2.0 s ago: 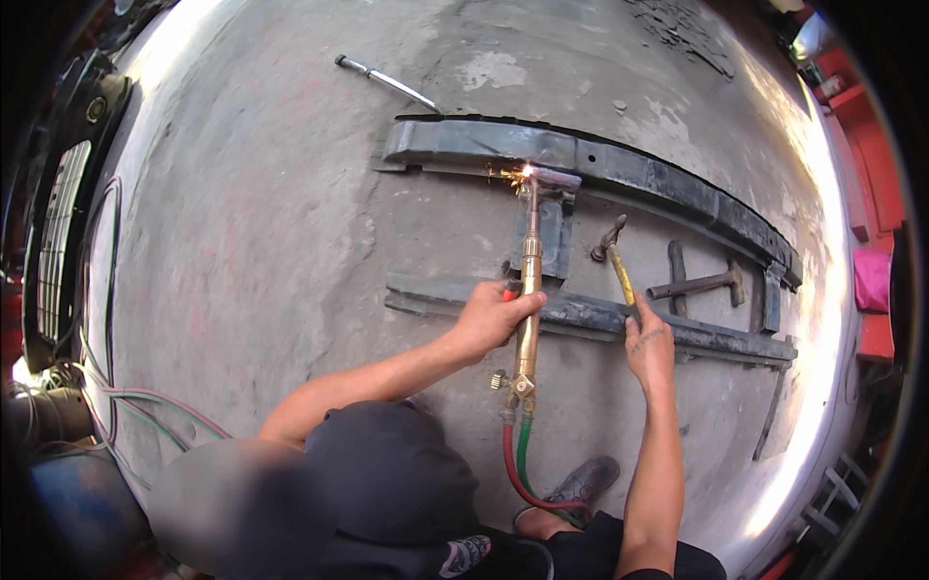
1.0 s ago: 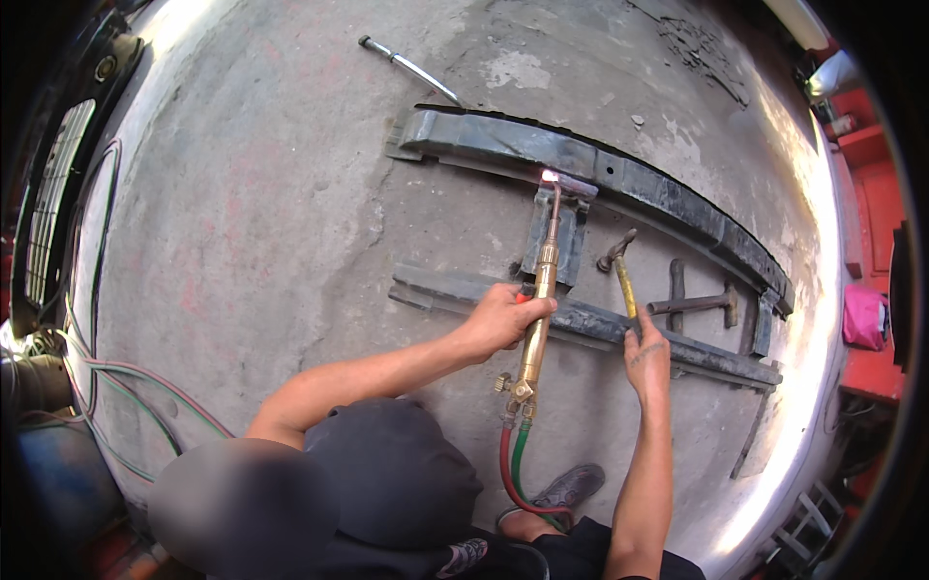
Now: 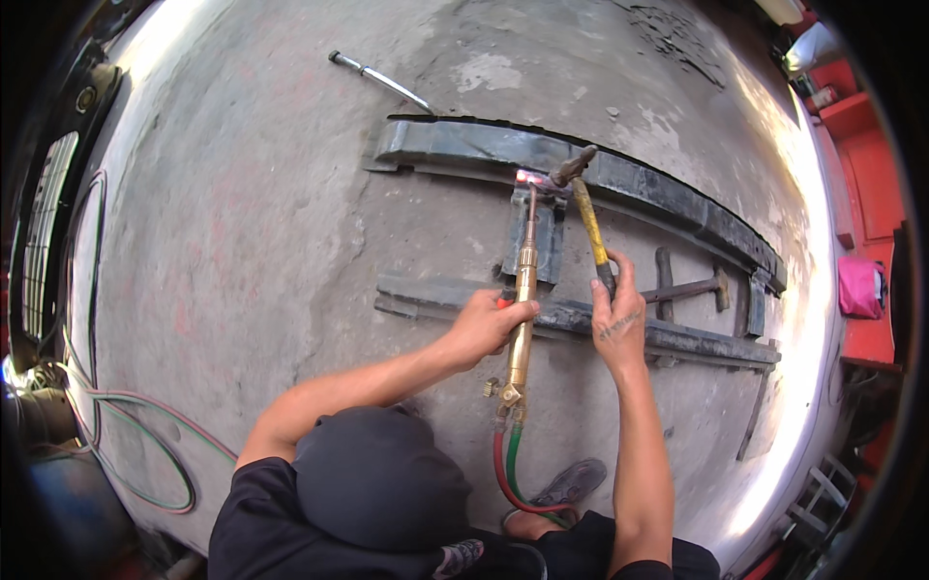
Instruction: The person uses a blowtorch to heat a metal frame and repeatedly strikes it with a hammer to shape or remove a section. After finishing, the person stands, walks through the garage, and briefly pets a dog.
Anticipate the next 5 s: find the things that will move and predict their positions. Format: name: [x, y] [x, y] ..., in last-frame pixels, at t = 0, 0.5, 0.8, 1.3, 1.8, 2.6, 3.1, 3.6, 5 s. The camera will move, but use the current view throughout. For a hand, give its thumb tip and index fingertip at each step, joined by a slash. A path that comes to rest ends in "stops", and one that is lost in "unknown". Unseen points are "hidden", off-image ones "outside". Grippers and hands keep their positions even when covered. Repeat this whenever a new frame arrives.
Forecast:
brass blowtorch: [524, 304] [507, 304] [500, 305] [502, 301] [504, 296] [504, 301] [507, 307] [507, 306] [536, 305]
yellow-handled claw hammer: [589, 220] [769, 235] [585, 198] [565, 197] [570, 195] [636, 184] [638, 198] [566, 202] [625, 203]
small red lighter: [504, 302] [486, 307] [478, 309] [480, 308] [483, 303] [482, 310] [484, 318] [486, 313] [516, 300]
left hand: [534, 307]/[526, 321] [520, 310]/[509, 327] [512, 310]/[500, 329] [514, 297]/[501, 316] [517, 303]/[508, 321] [517, 313]/[505, 330] [519, 315]/[507, 334] [521, 313]/[507, 329] [550, 306]/[538, 321]
right hand: [602, 283]/[613, 251] [652, 254]/[692, 213] [602, 253]/[610, 214] [585, 256]/[591, 215] [597, 246]/[602, 204] [642, 252]/[654, 215] [638, 263]/[651, 228] [592, 260]/[595, 216] [631, 270]/[646, 230]

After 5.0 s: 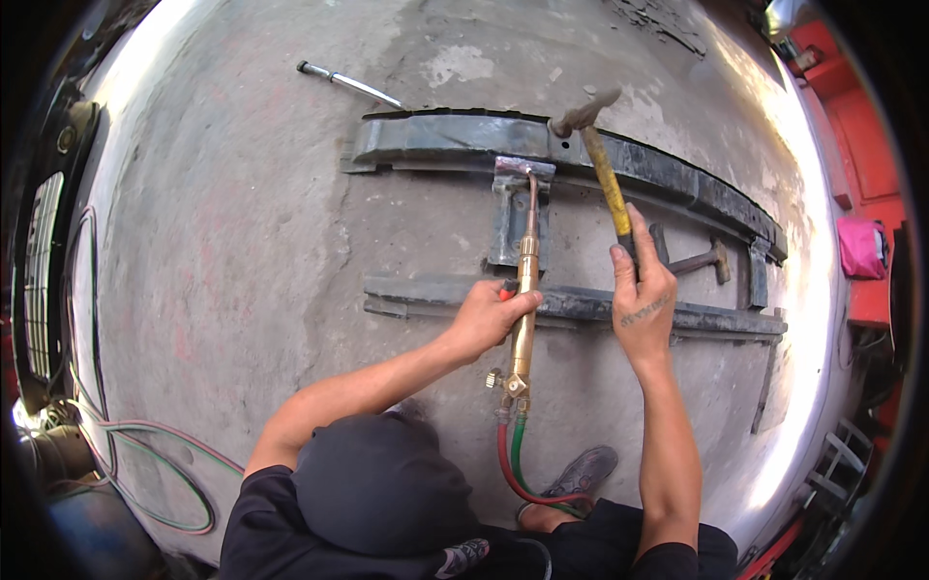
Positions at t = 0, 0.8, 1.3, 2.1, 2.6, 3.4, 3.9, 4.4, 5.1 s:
brass blowtorch: [525, 296] [526, 292] [523, 294] [520, 293] [498, 288] [388, 269] stops
yellow-handled claw hammer: [608, 181] [698, 169] [645, 175] [622, 226] [607, 233] [534, 307] [564, 239] [600, 205] [579, 198]
small red lighter: [505, 293] [505, 291] [502, 294] [500, 295] [476, 299] hidden hidden hidden hidden
left hand: [540, 296]/[530, 313] [540, 294]/[530, 310] [536, 296]/[526, 311] [533, 299]/[522, 314] [511, 295]/[502, 311] [407, 275]/[411, 285] [413, 271]/[412, 279] [412, 266]/[412, 275] [407, 275]/[412, 283]
right hand: [620, 251]/[633, 208] [653, 238]/[689, 199] [621, 241]/[641, 200] [641, 260]/[647, 246] [635, 263]/[647, 253] [566, 270]/[578, 256] [598, 227]/[608, 216] [632, 208]/[648, 199] [621, 209]/[634, 201]

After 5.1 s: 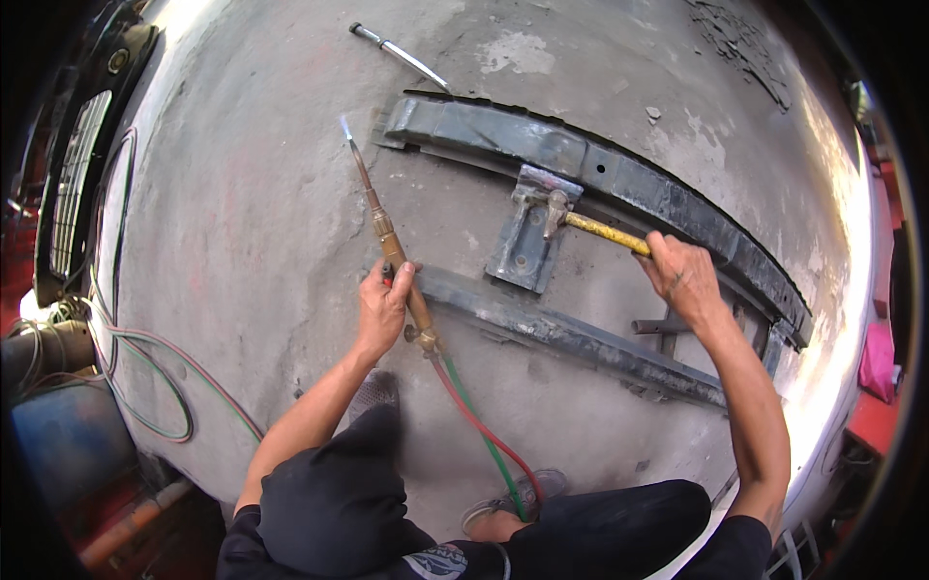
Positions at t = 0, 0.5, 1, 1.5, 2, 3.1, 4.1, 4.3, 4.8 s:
brass blowtorch: [393, 251] [400, 252] [385, 254] [386, 245] [404, 247] [404, 246] [538, 239] [681, 291] [830, 456]
yellow-handled claw hammer: [602, 231] [575, 206] [552, 200] [585, 240] [628, 267] [634, 214] [770, 383] [794, 393] [785, 377]
small red lighter: hidden hidden hidden hidden hidden [394, 271] [511, 251] [645, 324] [801, 505]
left hand: [408, 264]/[415, 271] [413, 271]/[418, 277] [400, 262]/[408, 268] [399, 247]/[406, 257] [415, 255]/[415, 263] [417, 263]/[418, 270] [552, 264]/[514, 276] [680, 336]/[635, 331] [813, 492]/[781, 479]
right hand: [643, 256]/[659, 252] [603, 253]/[605, 227] [575, 250]/[581, 218] [585, 288]/[591, 280] [617, 319]/[630, 296] [625, 274]/[643, 239] [755, 393]/[745, 390] [787, 387]/[782, 383] [778, 361]/[771, 362]

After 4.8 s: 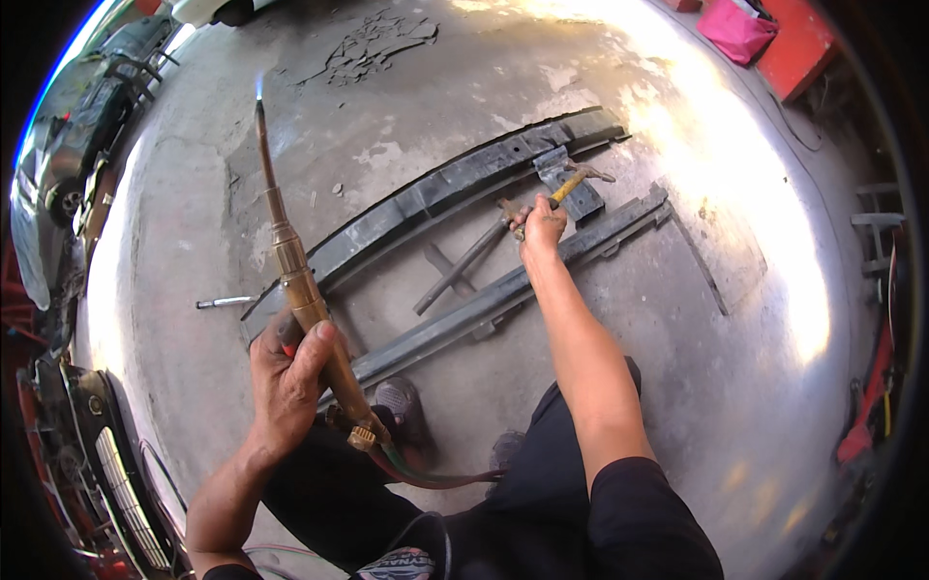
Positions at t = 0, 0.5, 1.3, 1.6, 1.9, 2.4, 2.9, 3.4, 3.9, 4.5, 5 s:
brass blowtorch: [302, 297] [387, 206] [409, 203] [414, 197] [417, 195] [424, 194] [424, 193] [421, 193] [425, 188] stops
yellow-handled claw hammer: [566, 188] [626, 161] [614, 221] [547, 183] [543, 211] [529, 196] [615, 186] [540, 207] [544, 184] [560, 155] [564, 186]
small red lighter: [289, 345] [377, 216] [395, 223] [400, 219] [403, 218] [409, 220] [408, 221] [408, 219] [413, 222] [420, 225] [421, 220]
left hand: [328, 317]/[331, 335] [391, 202]/[385, 223] [416, 206]/[411, 223] [422, 201]/[415, 217] [425, 198]/[419, 214] [431, 197]/[424, 214] stops
right hand: [539, 192]/[538, 201] [591, 171]/[595, 174] [568, 217]/[566, 225] [512, 196]/[516, 202] [527, 206]/[528, 213] [507, 211]/[521, 215] [560, 184]/[558, 194] [541, 205]/[537, 213] [522, 203]/[530, 210] [548, 187]/[560, 166] [567, 211]/[578, 198]

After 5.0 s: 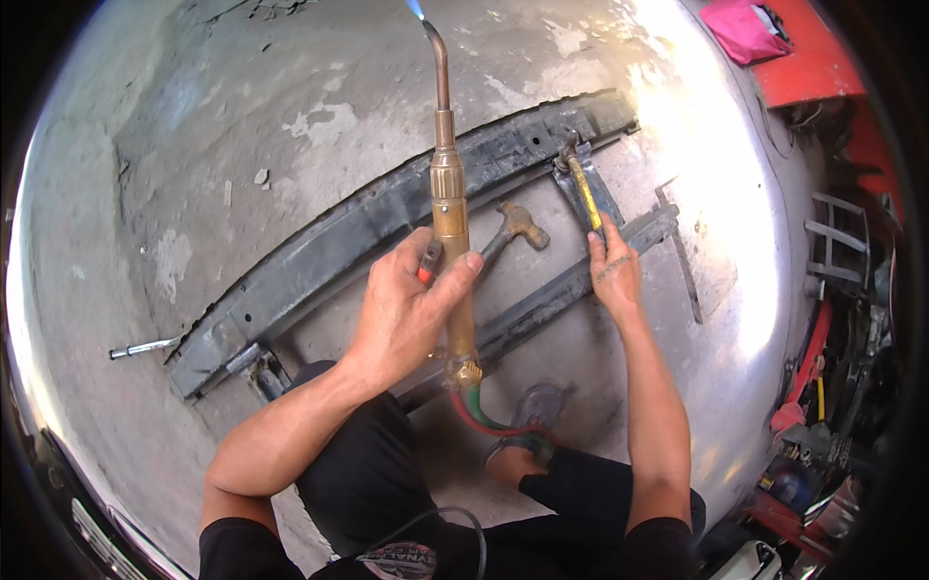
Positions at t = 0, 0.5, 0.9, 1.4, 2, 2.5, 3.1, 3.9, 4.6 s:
brass blowtorch: [450, 220] [433, 220] [452, 240] [529, 304] [691, 559] [571, 512] [497, 442] [500, 419] [500, 419]
yellow-handled claw hammer: [585, 191] [627, 351] [616, 362] [602, 376] [584, 393] stops
small red lighter: [428, 264] [412, 253] [448, 281] [445, 421] hidden hidden hidden [475, 456] [475, 456]
left hand: [476, 255]/[455, 266] [469, 242]/[447, 266] [506, 263]/[502, 280] [474, 405]/[477, 405] outside outside [456, 537]/[444, 530] outside outside
right hand: [599, 238]/[608, 218] [654, 377]/[658, 356] [516, 372]/[513, 286] [587, 417]/[579, 340] outside [600, 550]/[596, 534] [537, 465]/[533, 459] [585, 531]/[583, 519] outside

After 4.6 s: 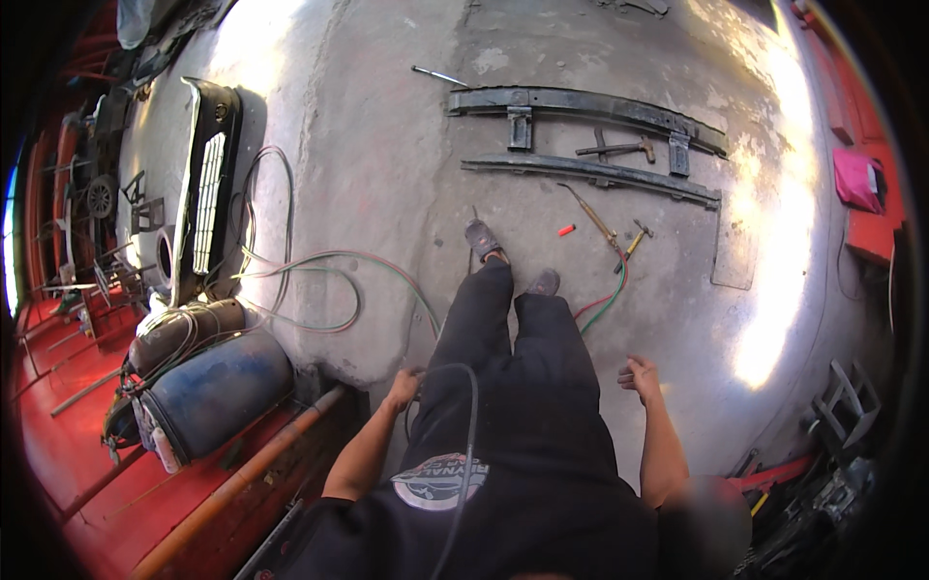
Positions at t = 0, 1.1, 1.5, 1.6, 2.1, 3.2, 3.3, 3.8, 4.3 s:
thin metal pry bar: [472, 246] [472, 246] [472, 246] [472, 246] [507, 269] [558, 274] [554, 273] [521, 287] hidden
left hand: [423, 373]/[425, 370] [426, 395]/[427, 391] [426, 411]/[422, 408] [436, 426]/[434, 426] [455, 443]/[454, 442] [411, 392]/[416, 388] [402, 381]/[407, 375] [433, 437]/[441, 437] [377, 375]/[385, 373]
right hand: [629, 362]/[626, 356] [567, 345]/[568, 344] [515, 303]/[517, 304] [515, 292]/[521, 294] [511, 287]/[520, 288] [581, 294]/[586, 292] [576, 290]/[582, 296] [543, 303]/[552, 302] [546, 286]/[554, 286]

